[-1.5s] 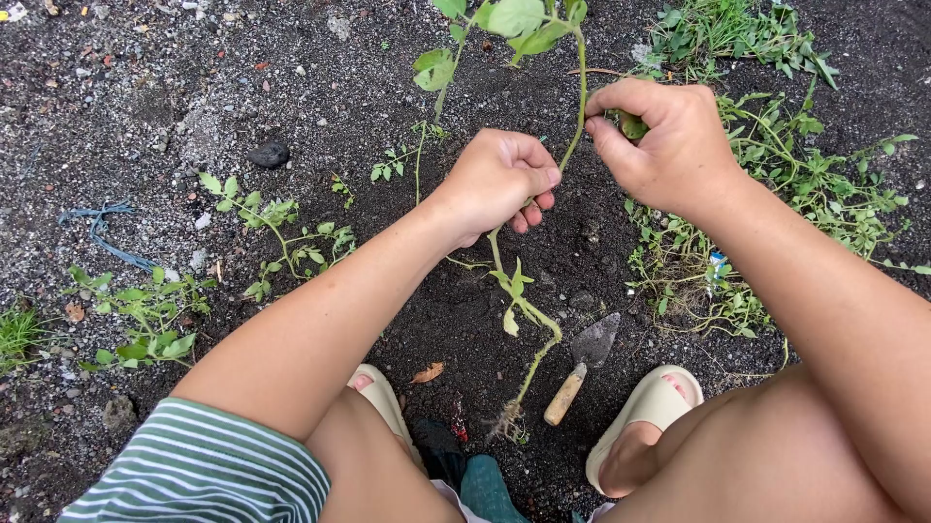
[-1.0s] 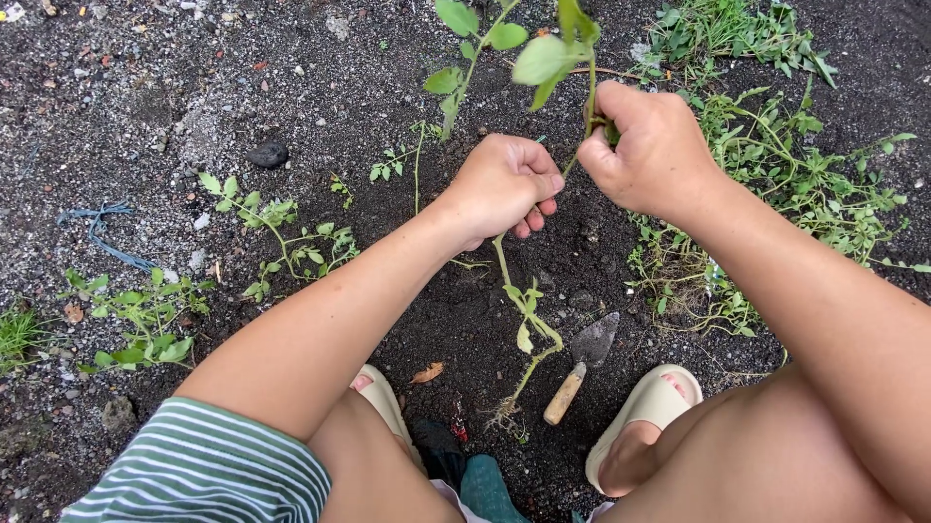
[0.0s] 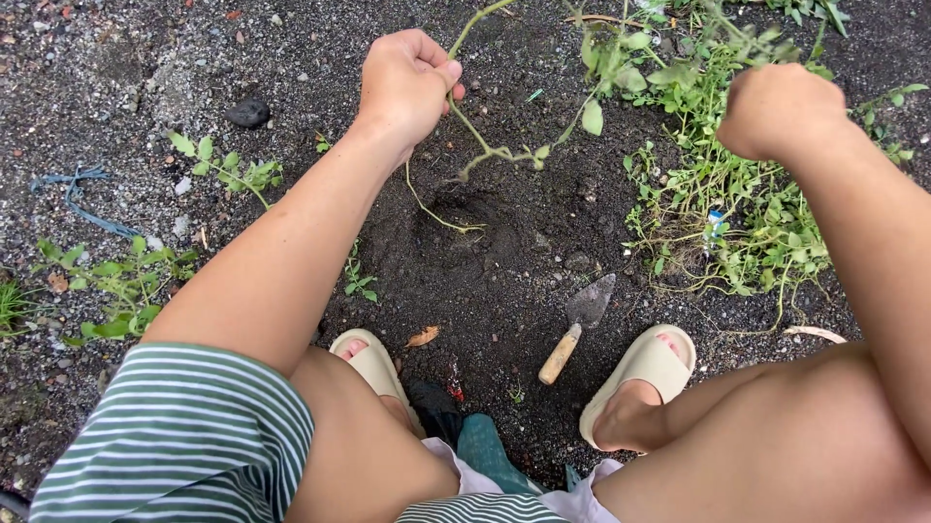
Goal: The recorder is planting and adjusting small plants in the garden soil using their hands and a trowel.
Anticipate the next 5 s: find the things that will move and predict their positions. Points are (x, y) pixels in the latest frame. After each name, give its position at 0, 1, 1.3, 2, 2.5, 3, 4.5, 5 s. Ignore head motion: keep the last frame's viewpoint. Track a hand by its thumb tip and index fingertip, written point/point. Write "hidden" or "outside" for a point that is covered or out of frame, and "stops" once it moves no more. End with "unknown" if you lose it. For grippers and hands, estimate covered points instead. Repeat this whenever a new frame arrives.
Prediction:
long-stemmed tomato seedling with roots: (487, 73) (449, 176) (461, 208) (467, 166) (445, 202) (413, 234) (438, 195) (430, 189)
left hand: (455, 65)/(455, 72) (398, 187)/(400, 186) (404, 204)/(407, 203) (437, 188)/(429, 188) (406, 173)/(404, 175) (386, 198)/(395, 197) (389, 220)/(387, 222) (390, 217)/(385, 221)
right hand: (740, 132)/(748, 120) (527, 241)/(521, 241) (499, 223)/(492, 222) (456, 157)/(448, 150) (490, 210)/(486, 207) (488, 233)/(479, 232) (477, 248)/(474, 244) (431, 259)/(442, 257)

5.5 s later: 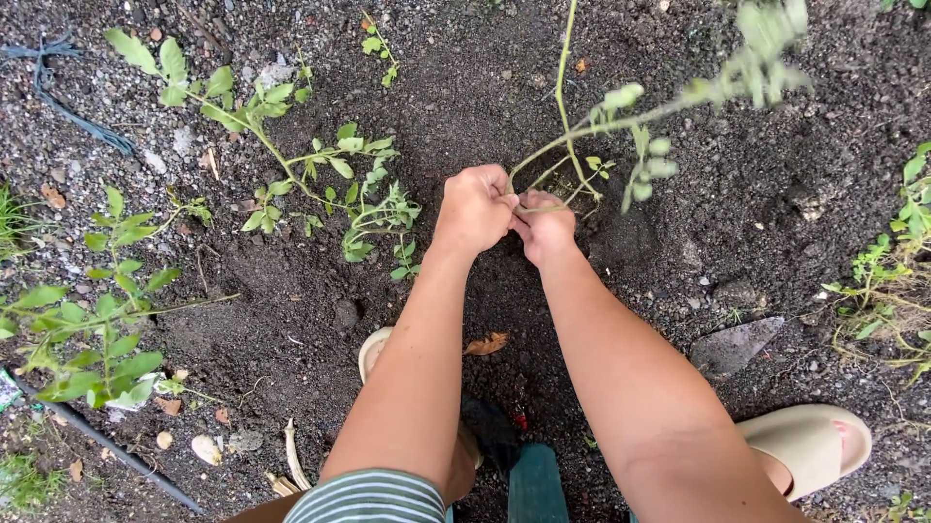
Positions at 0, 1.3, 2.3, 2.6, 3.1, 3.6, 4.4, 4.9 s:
long-stemmed tomato seedling with roots: (570, 142) (568, 144) (570, 143) (587, 137) (568, 148) (560, 168) (543, 186) (577, 156)
slender tomato seedling: (563, 65) (563, 65) (537, 74) (600, 77) (673, 71) (609, 79) (614, 70) (549, 116)
left hand: (513, 197)/(505, 203) (512, 208)/(502, 208) (499, 193)/(506, 190) (523, 162)/(517, 172) (500, 177)/(492, 190) (500, 185)/(494, 193) (495, 188)/(492, 194) (501, 186)/(495, 169)
right hand: (533, 193)/(526, 197) (634, 117)/(661, 97) (591, 153)/(595, 145) (599, 166)/(601, 164) (600, 175)/(602, 168) (541, 184)/(545, 174) (556, 141)/(546, 136) (523, 193)/(502, 171)

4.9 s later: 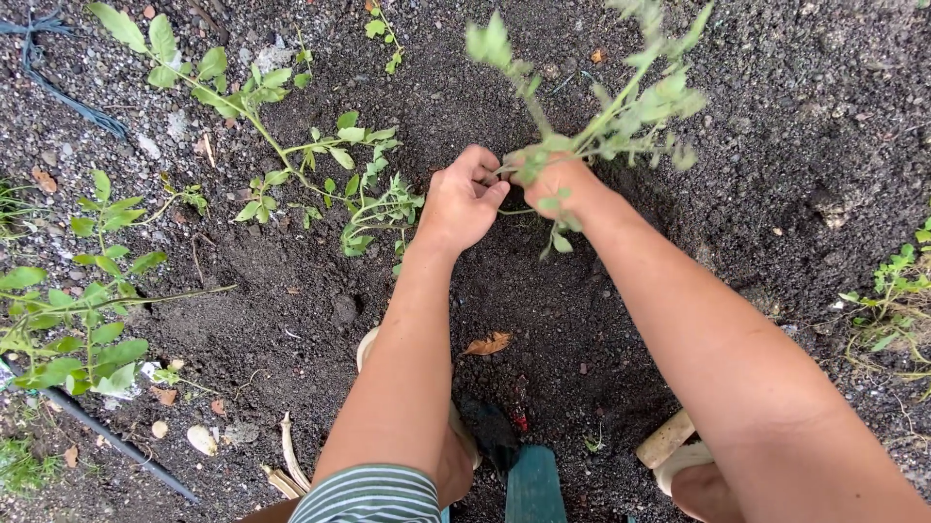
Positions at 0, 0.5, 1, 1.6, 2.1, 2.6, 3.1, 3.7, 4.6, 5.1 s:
long-stemmed tomato seedling with roots: (582, 157) (600, 172) (595, 173) (601, 171) (591, 161) (593, 166) (579, 163) (590, 170) (578, 152) (576, 154)
slender tomato seedling: (560, 116) (513, 141) (549, 124) (550, 152) (520, 142) (520, 144) (506, 145) (533, 160) (515, 138) (517, 145)
trowel with wooden handle: (676, 430) (676, 430) (676, 430) (715, 445) (769, 438) outside (815, 374) (749, 367) outside (911, 448)
left hand: (504, 186)/(498, 168) (504, 181)/(510, 173) (517, 187)/(514, 182) (522, 198)/(529, 195) (516, 191)/(521, 192) (519, 196)/(523, 194) (515, 193)/(516, 189) stops
right hand: (525, 193)/(504, 169) (527, 197)/(515, 191) (704, 290)/(706, 280) (685, 398)/(680, 408) (736, 387)/(730, 400) (877, 278)/(842, 304) (741, 314)/(763, 301) (701, 322)/(729, 293) (859, 356)/(889, 350) (814, 395)/(841, 396)

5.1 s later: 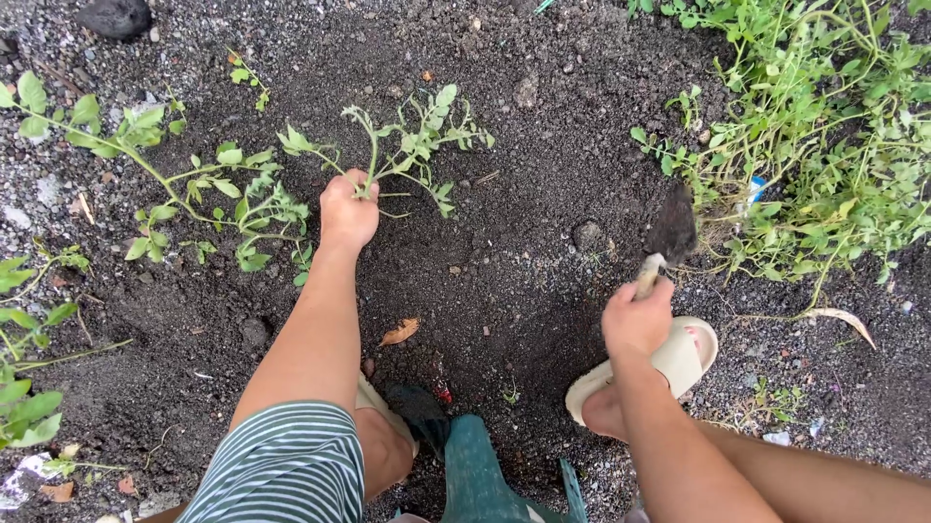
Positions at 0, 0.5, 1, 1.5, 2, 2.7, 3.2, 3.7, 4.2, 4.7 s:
slender tomato seedling: (365, 153) (351, 151) (358, 151) (351, 155) (356, 155) (359, 155) (357, 154) (342, 149) (346, 154) (356, 163)
trowel with wooden handle: (655, 263) (664, 176) (644, 190) (626, 168) (536, 196) (616, 211) (620, 91) (566, 169) (558, 218) (553, 174)
small green weed sprig: (685, 103) (683, 98) (574, 115) (574, 115) (489, 153) (466, 203) (466, 203) (466, 203) hidden hidden
right hand: (635, 285)/(653, 281) (652, 189)/(660, 194) (625, 220)/(644, 209) (610, 215)/(638, 190) (540, 245)/(552, 213) (615, 217)/(613, 229) (618, 102)/(628, 117) (554, 213)/(567, 186) (536, 258)/(559, 225) (537, 212)/(552, 181)

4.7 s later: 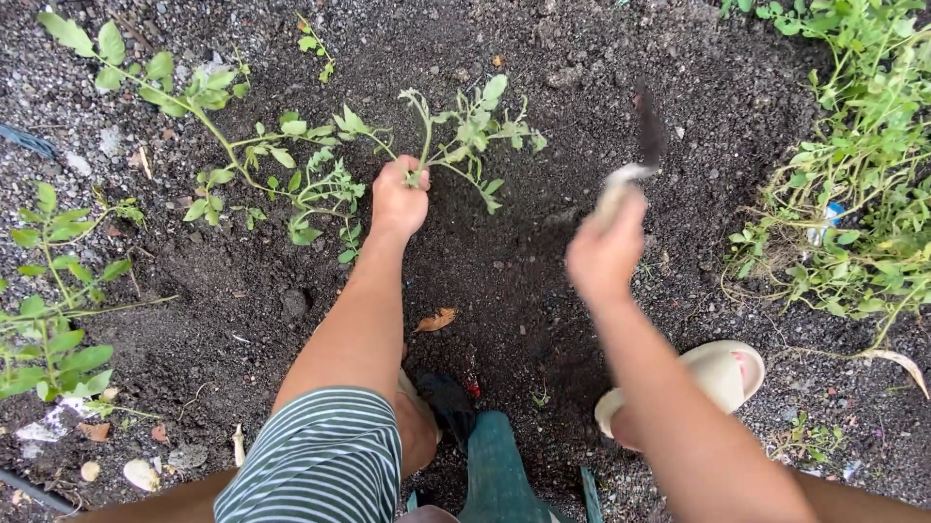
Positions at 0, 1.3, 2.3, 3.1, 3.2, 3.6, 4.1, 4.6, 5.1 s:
long-stemmed tomato seedling with roots: (465, 142) (468, 138) (454, 141) (449, 143) (459, 141) (468, 150) (467, 148) (458, 164) (461, 158)
slender tomato seedling: (417, 138) (411, 129) (396, 130) (394, 133) (407, 132) (421, 141) (413, 136) (401, 153) (410, 149)
trowel with wooden handle: (627, 174) (598, 85) (577, 161) (540, 227) (542, 222) (516, 213) (583, 181) (487, 243) (558, 216)
right hand: (602, 212)/(625, 182) (602, 139)/(604, 101) (606, 209)/(596, 170) (538, 265)/(544, 241) (547, 245)/(551, 242) (517, 218)/(531, 239) (580, 184)/(607, 196) (488, 238)/(496, 264) (564, 222)/(578, 242)

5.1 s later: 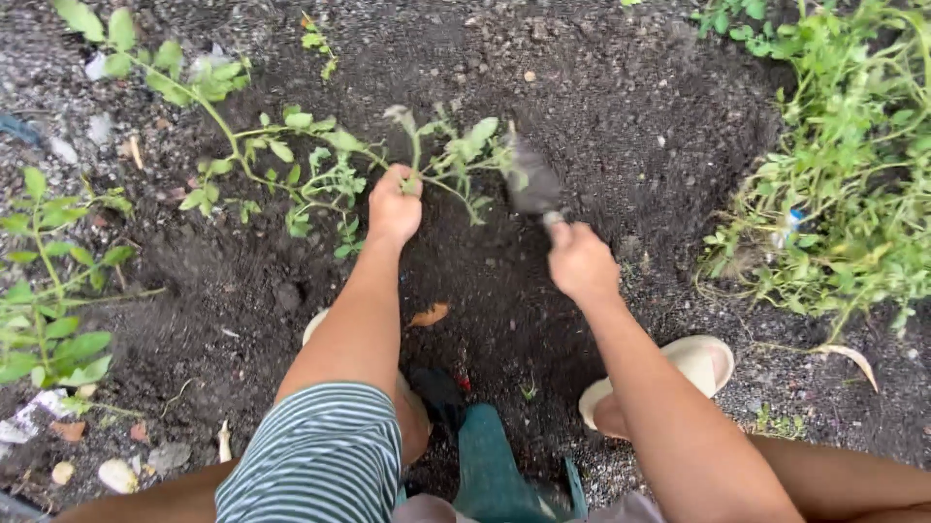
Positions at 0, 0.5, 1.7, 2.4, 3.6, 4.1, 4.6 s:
long-stemmed tomato seedling with roots: (458, 160) (461, 172) (437, 151) (428, 152) (445, 153) (434, 145) (448, 161)
slender tomato seedling: (409, 148) (412, 157) (366, 143) (354, 145) (387, 139) (373, 133) (399, 141)
trowel with wooden handle: (551, 218) (520, 252) (712, 276) (683, 194) (745, 197) (533, 216) (499, 240)
right hand: (558, 223)/(569, 243) (516, 277)/(527, 280) (685, 287)/(700, 291) (665, 230)/(680, 220) (713, 205)/(725, 211) (520, 245)/(536, 240) (488, 273)/(504, 259)

